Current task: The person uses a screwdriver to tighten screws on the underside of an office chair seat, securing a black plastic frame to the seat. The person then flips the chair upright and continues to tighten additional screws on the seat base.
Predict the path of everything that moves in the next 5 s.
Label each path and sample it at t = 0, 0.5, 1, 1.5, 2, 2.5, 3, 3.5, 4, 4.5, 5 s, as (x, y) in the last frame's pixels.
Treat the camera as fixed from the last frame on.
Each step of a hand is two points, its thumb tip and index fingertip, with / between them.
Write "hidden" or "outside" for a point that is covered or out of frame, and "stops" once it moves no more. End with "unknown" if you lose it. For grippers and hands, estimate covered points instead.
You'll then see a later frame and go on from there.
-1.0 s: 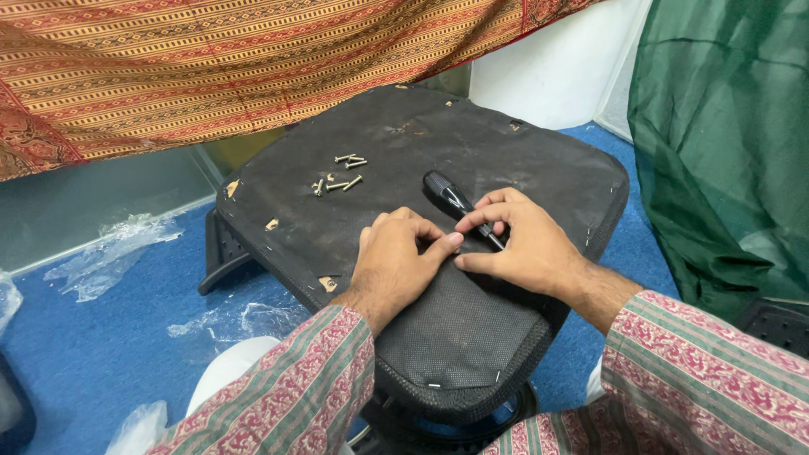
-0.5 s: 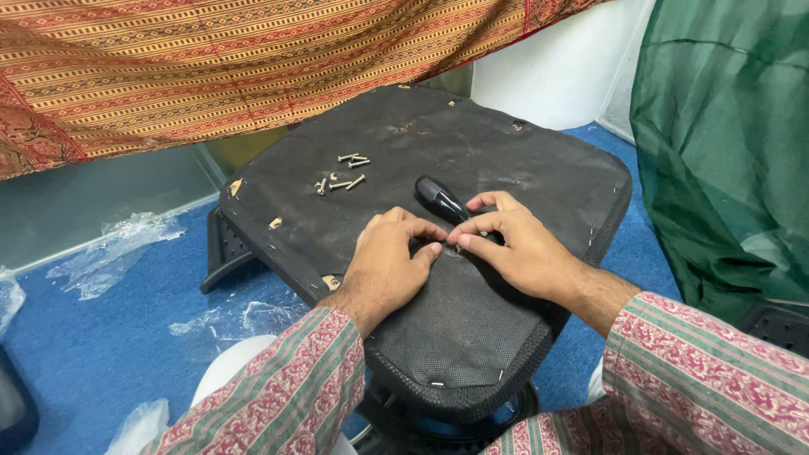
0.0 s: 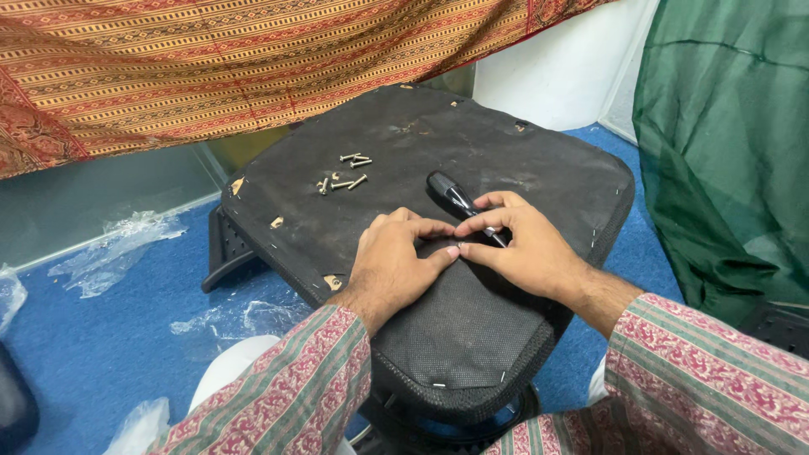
black-handled screwdriver: (470, 212) (475, 217) (490, 152) (497, 150) (491, 143) (479, 148) (474, 155) (472, 154) (477, 151) stops
left hand: (453, 254)/(450, 237) (464, 259)/(449, 251) (465, 259)/(446, 254) (466, 261)/(459, 244) (463, 253)/(441, 250) (464, 258)/(453, 238) (452, 255)/(453, 228) (468, 217)/(457, 207) (472, 201)/(471, 192) (486, 196)/(482, 171) (487, 179)/(480, 149)
right hand: (456, 251)/(456, 234) (475, 204)/(469, 197) (487, 163)/(476, 146) (488, 150)/(485, 137) (486, 150)/(480, 129) (475, 157)/(466, 136) (470, 168)/(463, 127) (465, 159)/(459, 132) (477, 141)/(468, 114) (471, 151)/(464, 115) (472, 133)/(471, 94)

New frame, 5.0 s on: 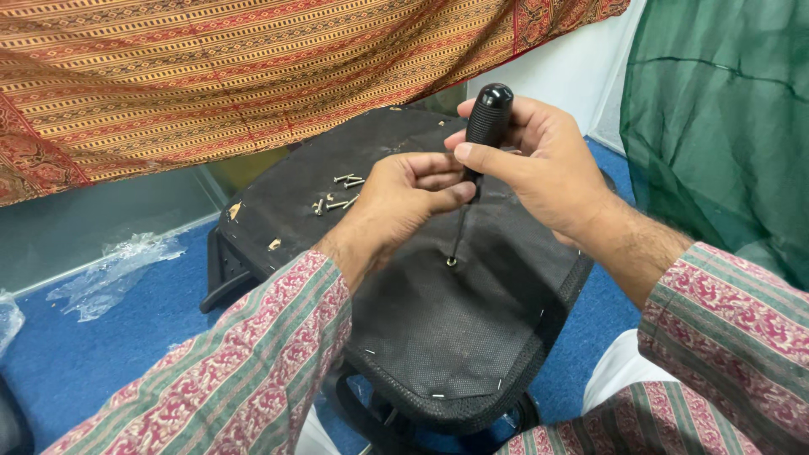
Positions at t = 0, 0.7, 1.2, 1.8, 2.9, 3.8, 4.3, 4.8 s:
black-handled screwdriver: (474, 171) (463, 171) (465, 173) (464, 172) (484, 235) stops
small silver screw: (451, 262) (451, 262) (453, 262) (455, 263) hidden (433, 254) (377, 212) (376, 214)
left hand: (480, 194)/(474, 165) (487, 198)/(482, 180) (475, 195)/(467, 174) (497, 203)/(482, 183) (466, 260)/(444, 260) (432, 257)/(417, 263) (388, 221)/(371, 221) (413, 268)/(388, 238)
right hand: (464, 150)/(463, 113) (458, 145)/(454, 116) (457, 145)/(454, 108) (455, 147)/(453, 116) (465, 224)/(460, 223) (465, 230)/(459, 224) (468, 230)/(464, 215) (469, 237)/(475, 204)

